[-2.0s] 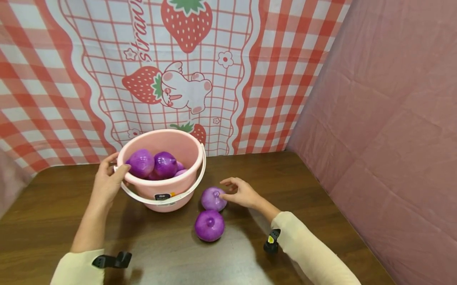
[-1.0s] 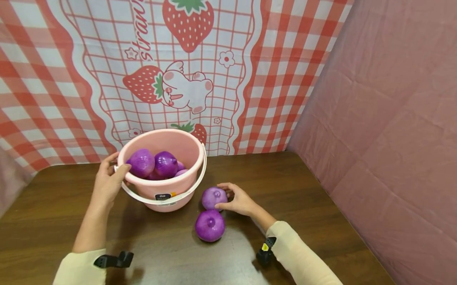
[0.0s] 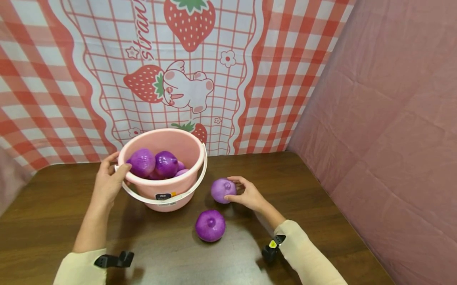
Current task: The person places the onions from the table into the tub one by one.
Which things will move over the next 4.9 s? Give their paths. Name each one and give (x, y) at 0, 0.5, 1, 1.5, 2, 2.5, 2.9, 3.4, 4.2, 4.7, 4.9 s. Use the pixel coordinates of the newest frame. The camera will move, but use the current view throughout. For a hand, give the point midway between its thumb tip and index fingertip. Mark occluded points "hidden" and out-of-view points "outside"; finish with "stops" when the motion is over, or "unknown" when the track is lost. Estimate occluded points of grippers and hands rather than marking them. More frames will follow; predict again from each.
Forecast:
light purple onion: (224, 191) (231, 183) (239, 174) (243, 167) (244, 160) (240, 154) (234, 149) (227, 145) (209, 143) (198, 142) (194, 141)
right hand: (231, 188) (239, 180) (247, 171) (251, 164) (252, 159) (248, 152) (242, 146) (234, 142) (217, 140) (206, 138) (202, 138)

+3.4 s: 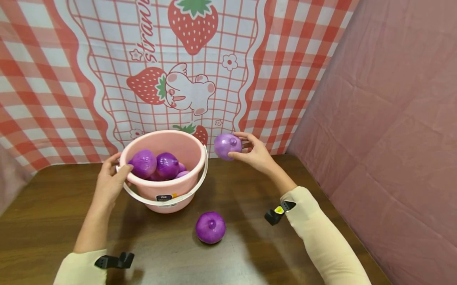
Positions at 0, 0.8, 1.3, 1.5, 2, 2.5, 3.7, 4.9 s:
light purple onion: (228, 146) (210, 144) (200, 143) (196, 142) (185, 141) (176, 138) (166, 134) (175, 146)
right hand: (235, 145) (218, 141) (208, 140) (203, 139) (193, 138) (184, 136) (174, 132) (178, 135)

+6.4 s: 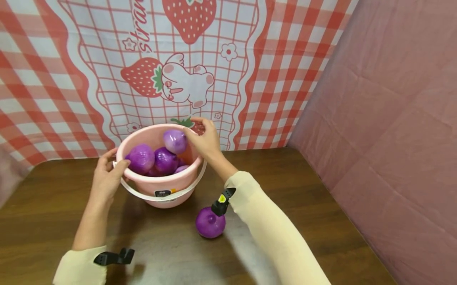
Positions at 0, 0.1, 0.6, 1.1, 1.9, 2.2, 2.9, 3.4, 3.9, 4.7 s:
dark purple onion: (211, 222) (211, 222) (211, 222) (211, 222) (211, 222) (211, 222) (210, 222) (210, 222) (216, 215) (226, 197)
right hand: (192, 125) (196, 127) (209, 140) (218, 158) (216, 197) (215, 206) (214, 219) (214, 220) (220, 212) (230, 196)

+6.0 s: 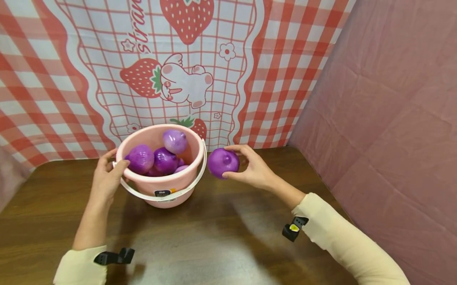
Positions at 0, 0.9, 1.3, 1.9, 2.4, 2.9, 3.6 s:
dark purple onion: (223, 163) (205, 146) (196, 141) (182, 142) (174, 139) (162, 138) hidden
right hand: (228, 162) (210, 145) (202, 139) (188, 140) (179, 137) (167, 135) unknown

